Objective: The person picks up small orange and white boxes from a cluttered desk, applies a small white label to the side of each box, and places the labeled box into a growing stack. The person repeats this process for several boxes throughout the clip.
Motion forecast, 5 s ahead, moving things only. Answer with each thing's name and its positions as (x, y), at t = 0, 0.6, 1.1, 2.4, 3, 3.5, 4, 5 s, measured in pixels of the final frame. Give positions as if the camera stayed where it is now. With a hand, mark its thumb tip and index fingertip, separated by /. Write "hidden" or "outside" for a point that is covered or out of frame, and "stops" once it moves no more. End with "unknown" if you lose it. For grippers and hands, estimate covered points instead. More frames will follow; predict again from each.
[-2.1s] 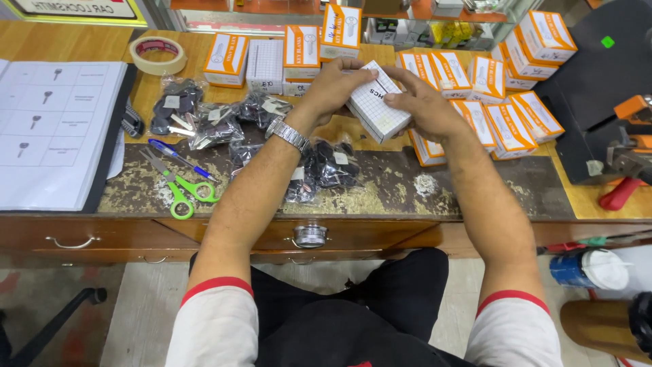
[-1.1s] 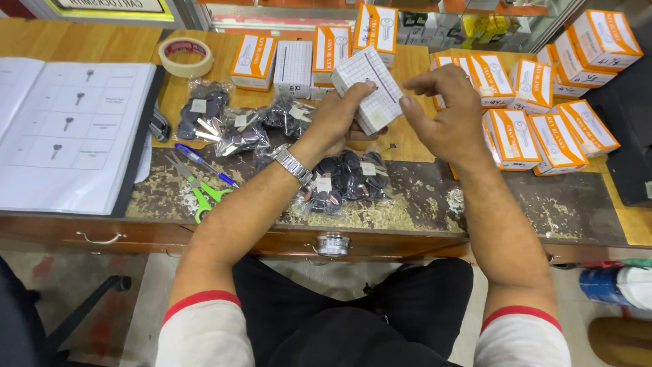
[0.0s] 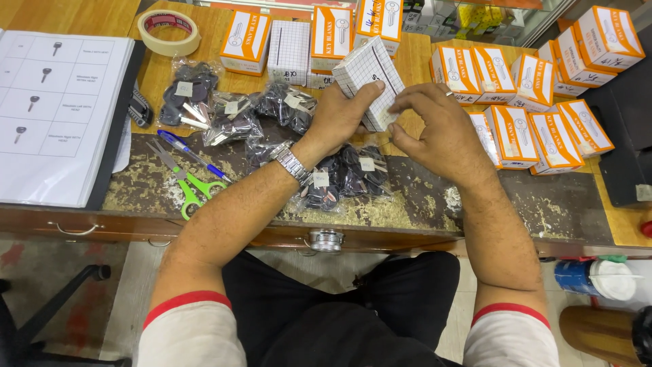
right hand: (392, 125)/(393, 110) (396, 119)/(393, 109) (391, 115)/(392, 112) (390, 125)/(391, 119) (390, 128)/(393, 125) (394, 123)/(396, 124) (388, 133)/(398, 131) (383, 125)/(393, 125)

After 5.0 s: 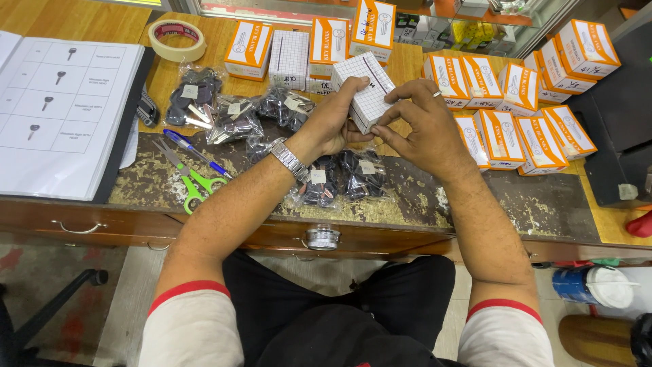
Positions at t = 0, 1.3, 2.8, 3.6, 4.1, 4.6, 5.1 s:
white grid-patterned box: (366, 92) (375, 95) (374, 95) (405, 94) (403, 67) (395, 79) (395, 69)
left hand: (373, 77)/(370, 98) (376, 84)/(375, 104) (379, 80)/(370, 96) (358, 60)/(359, 80) (307, 30)/(318, 30) (311, 33)/(321, 43) (313, 33)/(320, 37)
right hand: (377, 124)/(386, 124) (359, 137)/(390, 107) (362, 144)/(388, 106) (415, 89)/(415, 64) (409, 61)/(422, 47) (402, 74)/(412, 74) (392, 93)/(400, 70)

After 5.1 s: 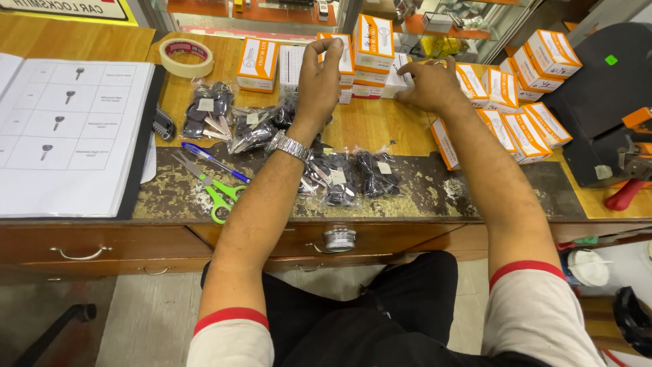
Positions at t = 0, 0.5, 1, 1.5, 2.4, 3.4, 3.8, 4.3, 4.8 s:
left hand: (338, 43)/(340, 48) (370, 69)/(361, 73) (374, 84)/(365, 86) (377, 93)/(367, 96) (378, 93)/(367, 98) stops
right hand: (396, 97)/(400, 78) (465, 65)/(469, 58) (485, 76)/(478, 72) (483, 83)/(476, 76) (483, 81)/(476, 77) (481, 83)/(472, 80) (479, 84)/(471, 80) (480, 96)/(473, 92) (482, 108)/(472, 106)

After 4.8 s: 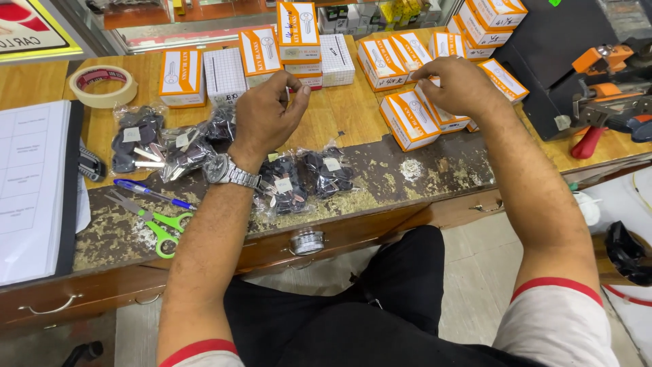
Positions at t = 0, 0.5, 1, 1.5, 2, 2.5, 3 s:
left hand: (307, 89)/(297, 96) (307, 89)/(296, 96) (310, 90)/(304, 98) (309, 87)/(301, 97) (288, 78)/(292, 63) (281, 61)/(278, 51) (281, 52)/(280, 58)
right hand: (424, 81)/(416, 80) (422, 66)/(417, 60) outside (406, 64)/(407, 45) (448, 61)/(461, 56) (463, 63)/(472, 66) (462, 37)/(464, 51)

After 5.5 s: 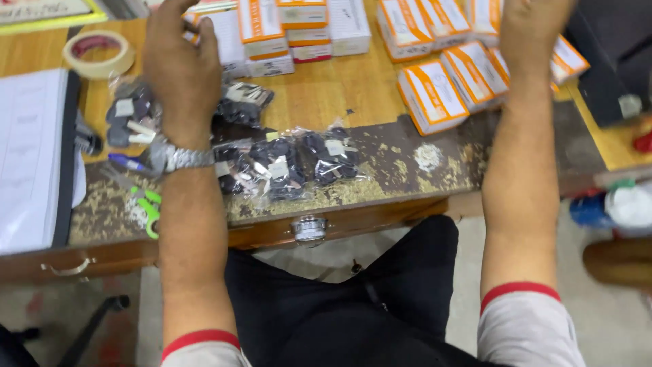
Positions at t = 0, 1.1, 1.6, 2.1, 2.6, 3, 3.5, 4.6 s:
orange and white key blanks box: (433, 97) (433, 97) (433, 97) (419, 101) (322, 75) (304, 49) stops
left hand: (197, 22)/(197, 18) (253, 38)/(244, 57) unknown
right hand: outside (425, 78)/(423, 61) (404, 108)/(413, 69) (398, 155)/(399, 70) (324, 136)/(302, 43) (330, 88)/(328, 71) (326, 93)/(323, 72) (338, 87)/(326, 80)

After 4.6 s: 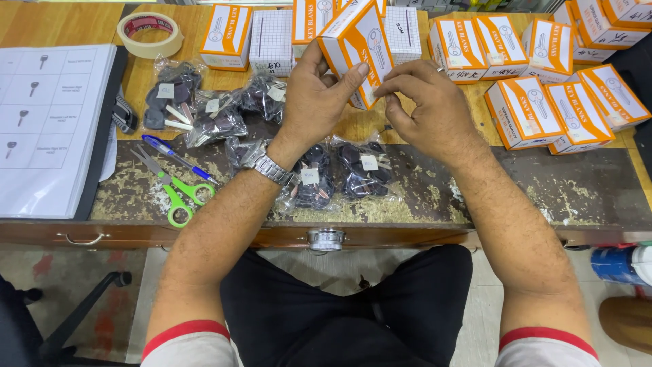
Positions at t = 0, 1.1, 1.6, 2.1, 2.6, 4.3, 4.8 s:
orange and white key blanks box: (357, 53) (358, 55) (360, 56) (365, 65) (368, 69) (419, 152) (419, 152)
left hand: (363, 67)/(352, 45) (366, 69)/(354, 46) (368, 71)/(355, 43) (375, 80)/(360, 48) (373, 75)/(366, 52) outside outside
right hand: (390, 94)/(379, 86) (391, 97)/(379, 91) (379, 89)/(382, 83) (390, 92)/(393, 94) (412, 68)/(422, 43) outside unknown

